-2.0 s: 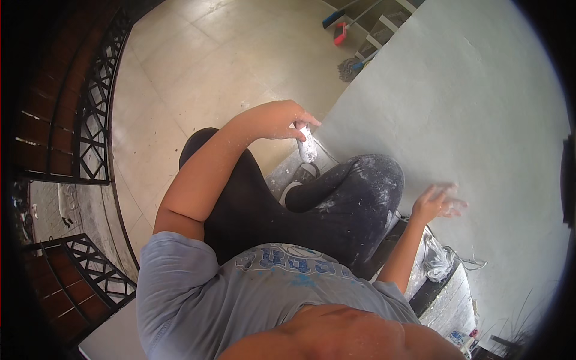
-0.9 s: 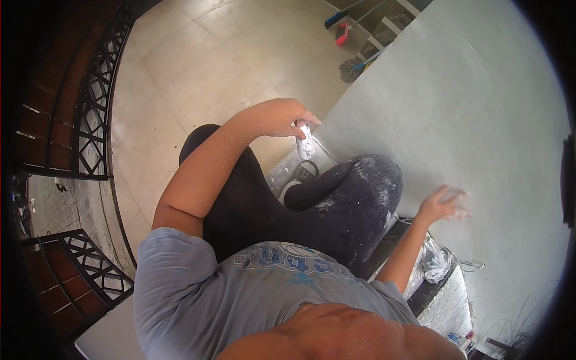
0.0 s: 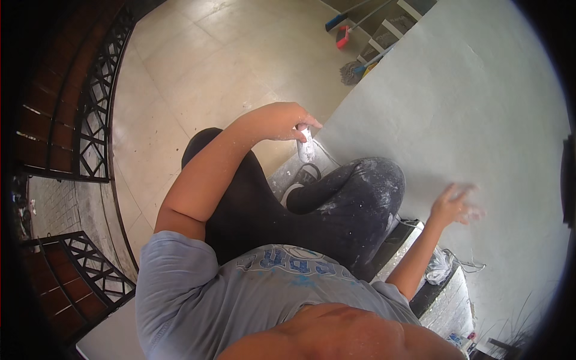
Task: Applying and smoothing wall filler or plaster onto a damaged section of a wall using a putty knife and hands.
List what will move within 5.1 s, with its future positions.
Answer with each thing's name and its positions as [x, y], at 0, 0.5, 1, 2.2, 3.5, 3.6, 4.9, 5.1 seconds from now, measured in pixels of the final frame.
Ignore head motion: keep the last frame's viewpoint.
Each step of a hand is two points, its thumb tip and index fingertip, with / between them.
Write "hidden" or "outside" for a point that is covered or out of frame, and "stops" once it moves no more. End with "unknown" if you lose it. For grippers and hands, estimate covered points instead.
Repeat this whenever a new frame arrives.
folded dusty white sandpaper: [305, 144] [309, 143] [332, 147] [345, 138] [310, 88] [308, 92] [312, 85] [304, 90]
left hand: [305, 141]/[321, 126] [308, 140]/[324, 127] [326, 137]/[342, 134] [333, 138]/[352, 122] [301, 81]/[293, 80] [304, 87]/[298, 87] [311, 89]/[306, 82] [310, 83]/[306, 78]
right hand: [455, 184]/[477, 183] [412, 168]/[429, 146] [333, 156]/[335, 143] [342, 149]/[354, 135] [308, 90]/[320, 69] [308, 93]/[321, 69] [315, 84]/[312, 85] [308, 87]/[306, 86]

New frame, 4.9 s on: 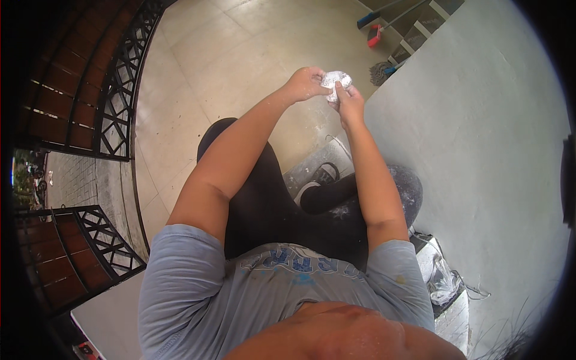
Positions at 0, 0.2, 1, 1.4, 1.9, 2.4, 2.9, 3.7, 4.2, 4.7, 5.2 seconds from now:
folded dusty white sandpaper: [336, 83] [326, 88] [322, 90] [324, 82] [323, 80] [329, 79] [328, 78] [331, 84] [321, 83] [314, 80] [311, 89]
left hand: [334, 87]/[329, 79] [333, 81]/[330, 76] [334, 83]/[330, 77] [328, 86]/[320, 82] [323, 67]/[324, 74] [329, 79]/[328, 76] [327, 76]/[331, 75] [330, 79]/[332, 81] [322, 81]/[325, 81] [312, 78]/[315, 76] [307, 84]/[309, 83]
right hand: [338, 82]/[336, 83] [331, 85]/[330, 83] [325, 96]/[326, 86] [330, 92]/[338, 85] [336, 84]/[340, 80] [337, 85]/[350, 72] [333, 81]/[330, 84] [338, 85]/[338, 81] [349, 75]/[355, 71] [348, 72]/[344, 74] [344, 74]/[346, 72]

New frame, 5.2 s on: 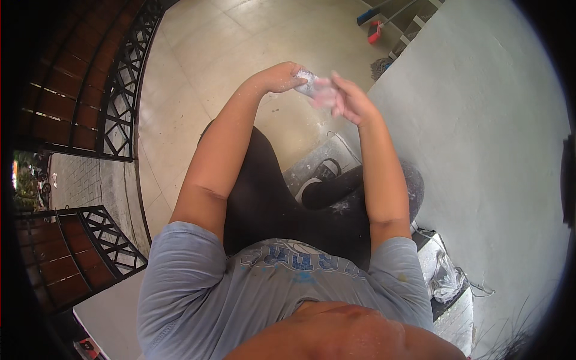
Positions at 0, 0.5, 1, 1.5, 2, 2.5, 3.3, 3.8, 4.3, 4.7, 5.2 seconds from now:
folded dusty white sandpaper: [310, 85] [313, 90] [332, 74] [322, 62] [353, 79] [460, 157] hidden [517, 96] hidden [546, 95] hidden
left hand: [305, 80]/[307, 79] [313, 85]/[315, 84] [314, 61]/[311, 60] [315, 52]/[322, 54] [339, 78]/[349, 82] [443, 153]/[436, 169] [415, 92]/[413, 54] [415, 101]/[419, 66] unknown
right hand: [342, 69]/[344, 67] [317, 93]/[322, 86] [335, 74]/[339, 70] [345, 69]/[336, 59] [350, 98]/[352, 86] [457, 162]/[458, 155] [541, 106]/[544, 84] [517, 111]/[511, 96] [540, 104]/[537, 98] [539, 114]/[537, 108] [541, 102]/[533, 79]

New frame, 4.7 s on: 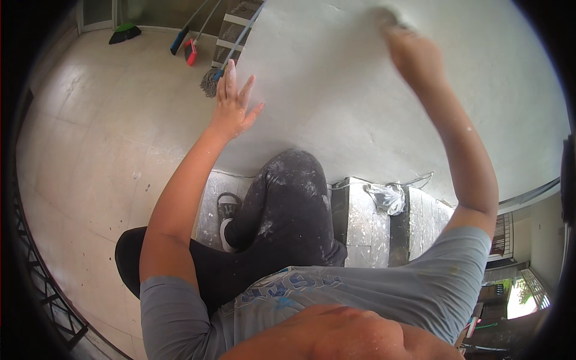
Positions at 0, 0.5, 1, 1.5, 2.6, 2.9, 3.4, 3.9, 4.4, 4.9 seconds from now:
folded dusty white sandpaper: [392, 22] [398, 8] [396, 6] [371, 15] [333, 32] [348, 25] [338, 40] [337, 50] [325, 72] [314, 91]
left hand: [264, 103]/[257, 73] [265, 104]/[257, 73] [265, 104]/[257, 72] [266, 104]/[258, 72] [257, 96]/[237, 65] stops
right hand: [390, 40]/[385, 37] [388, 29]/[373, 14] [399, 13]/[392, 8] [385, 23]/[372, 15] [330, 58]/[318, 52] [341, 48]/[326, 37] [340, 46]/[332, 40] [336, 46]/[328, 39] [333, 40]/[327, 35] [328, 51]/[324, 49]

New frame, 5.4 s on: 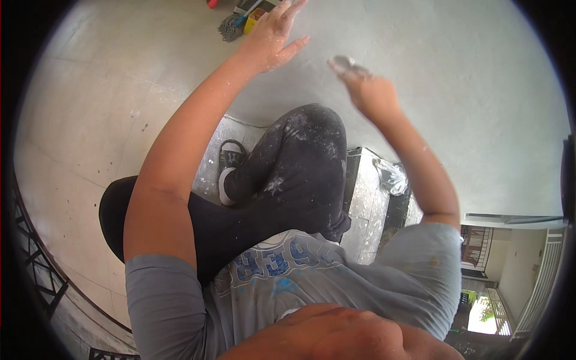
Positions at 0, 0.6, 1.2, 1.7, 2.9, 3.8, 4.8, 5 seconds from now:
folded dusty white sandpaper: [350, 67] [251, 160] [250, 167] stops
left hand: [302, 40]/outside [372, 18]/outside [401, 67]/[415, 43] [403, 55]/[428, 20] [376, 3]/outside outside [411, 55]/[427, 38] outside
right hand: [353, 82]/[330, 65] [260, 169]/[255, 167] [262, 176]/[256, 174] [261, 176]/[254, 173] [261, 177]/[257, 173] stops

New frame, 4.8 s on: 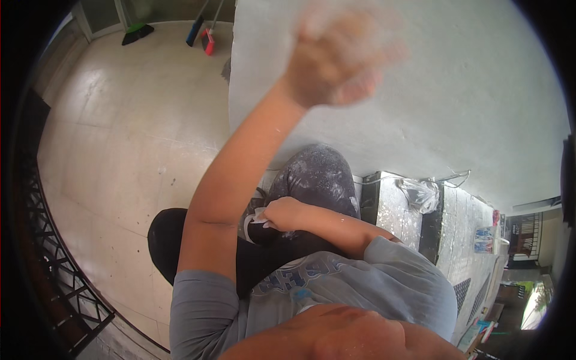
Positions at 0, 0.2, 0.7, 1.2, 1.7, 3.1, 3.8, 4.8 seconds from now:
folded dusty white sandpaper: [260, 215] [260, 218] [263, 225] [262, 223] hidden [263, 222] hidden [507, 108]
left hand: [373, 71]/[378, 41] outside [431, 128]/[455, 102] unknown
right hand: [270, 228]/[265, 221] [270, 230]/[265, 223] [271, 231]/[262, 224] [274, 231]/[264, 223] [269, 228]/[260, 221] [272, 231]/[262, 223] [261, 219]/[249, 210] [502, 93]/[501, 90]

